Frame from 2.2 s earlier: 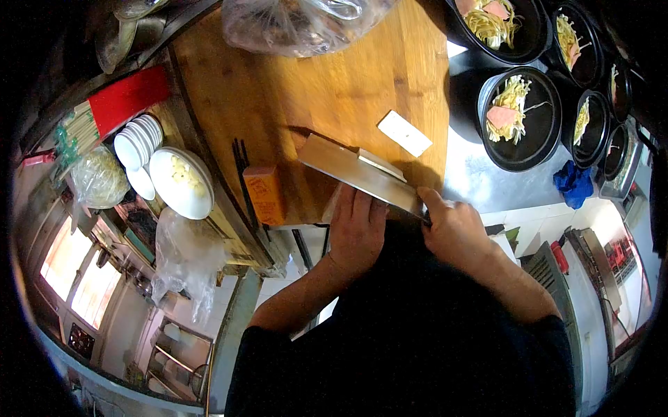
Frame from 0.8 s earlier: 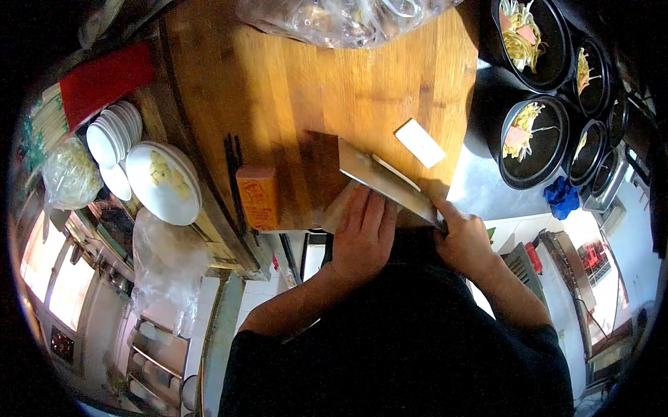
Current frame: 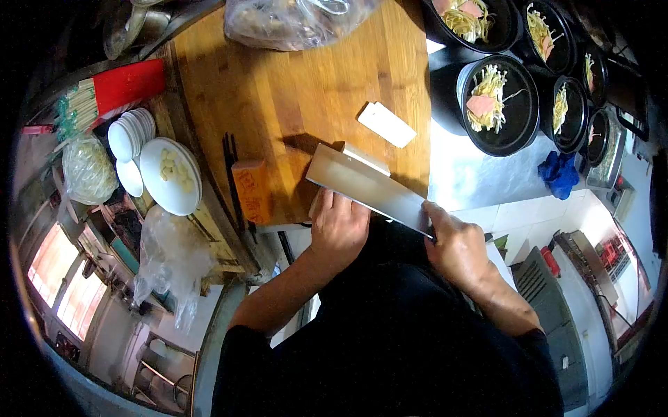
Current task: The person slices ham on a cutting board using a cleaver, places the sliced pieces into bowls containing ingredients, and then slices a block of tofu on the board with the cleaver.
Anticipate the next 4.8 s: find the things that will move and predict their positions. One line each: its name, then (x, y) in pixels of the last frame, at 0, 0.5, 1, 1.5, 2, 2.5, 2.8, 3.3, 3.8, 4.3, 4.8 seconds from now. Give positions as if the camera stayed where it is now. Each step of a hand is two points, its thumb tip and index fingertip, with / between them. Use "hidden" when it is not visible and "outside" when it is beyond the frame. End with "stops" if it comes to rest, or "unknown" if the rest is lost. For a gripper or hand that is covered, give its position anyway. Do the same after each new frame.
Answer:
steel cleaver: (367, 188) (366, 184) (366, 183) (365, 183) (358, 177) (346, 169) (355, 174) (344, 166) (368, 171) stops
right hand: (432, 235)/(430, 201) (431, 232)/(429, 197) (431, 230)/(428, 198) (435, 222)/(429, 202) (426, 213)/(421, 195) (414, 214)/(410, 183) (418, 219)/(414, 188) (413, 212)/(404, 178) (423, 217)/(415, 187) (429, 216)/(419, 189) (421, 210)/(412, 184)

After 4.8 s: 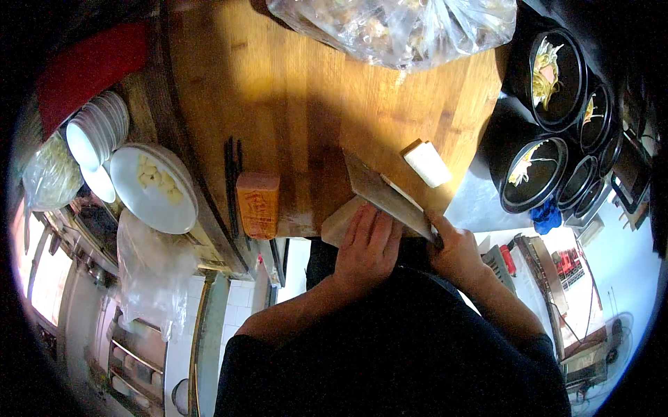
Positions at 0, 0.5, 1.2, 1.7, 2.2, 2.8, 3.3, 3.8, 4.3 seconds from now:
steel cleaver: (388, 197) (398, 186) (389, 223) (388, 222) (387, 220) (387, 218) (384, 215) (390, 216) (394, 214)
white tofu slice: (402, 192) (411, 166) (419, 163) stops
left hand: (393, 238)/(398, 216) (391, 237)/(395, 212) (380, 238)/(385, 222) (381, 239)/(389, 219) (382, 239)/(388, 218) (382, 239)/(390, 219) (386, 240)/(391, 223) (389, 238)/(394, 221) (393, 236)/(396, 219)
right hand: (433, 245)/(429, 217) (433, 239)/(439, 212) (437, 271)/(443, 244) (434, 271)/(442, 242) (435, 269)/(442, 240) (435, 267)/(440, 239) (434, 265)/(438, 235) (438, 259)/(439, 237) (439, 258)/(440, 231)

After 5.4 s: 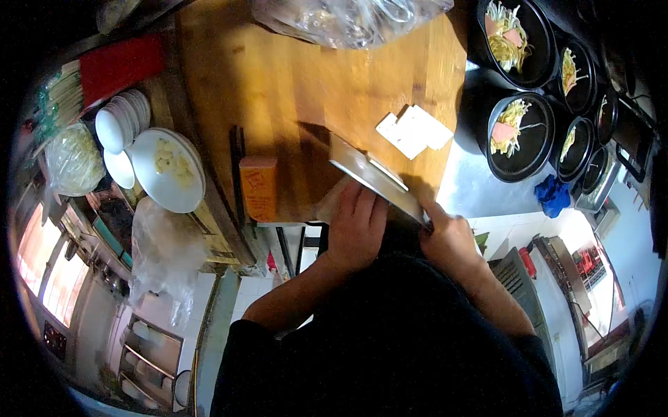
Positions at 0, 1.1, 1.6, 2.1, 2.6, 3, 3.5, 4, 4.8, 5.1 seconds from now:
steel cleaver: (376, 178) (376, 171) (360, 160) (395, 182) (398, 199) (393, 199) (449, 186) (455, 189) (379, 195) (375, 194)
white tofu block: (350, 196) (350, 196) (350, 196) (352, 196) (359, 190) (357, 185) (363, 186) (363, 184) (355, 185) (355, 185)
white tofu slice with holes: (388, 173) (388, 173) (352, 125) (361, 104) stops
left hand: (384, 209)/(382, 190) (384, 207)/(384, 187) (382, 209)/(382, 191) (382, 211)/(381, 186) (375, 205)/(371, 181) (374, 206)/(367, 176) (377, 212)/(373, 174) (375, 212)/(371, 173) (374, 207)/(367, 188) (372, 210)/(367, 191)
right hand: (427, 229)/(423, 201) (417, 221)/(414, 191) (403, 208)/(404, 184) (432, 236)/(436, 210) (439, 251)/(443, 225) (443, 249)/(446, 222) (478, 239)/(482, 220) (481, 241)/(485, 221) (441, 242)/(443, 209) (439, 240)/(440, 207)

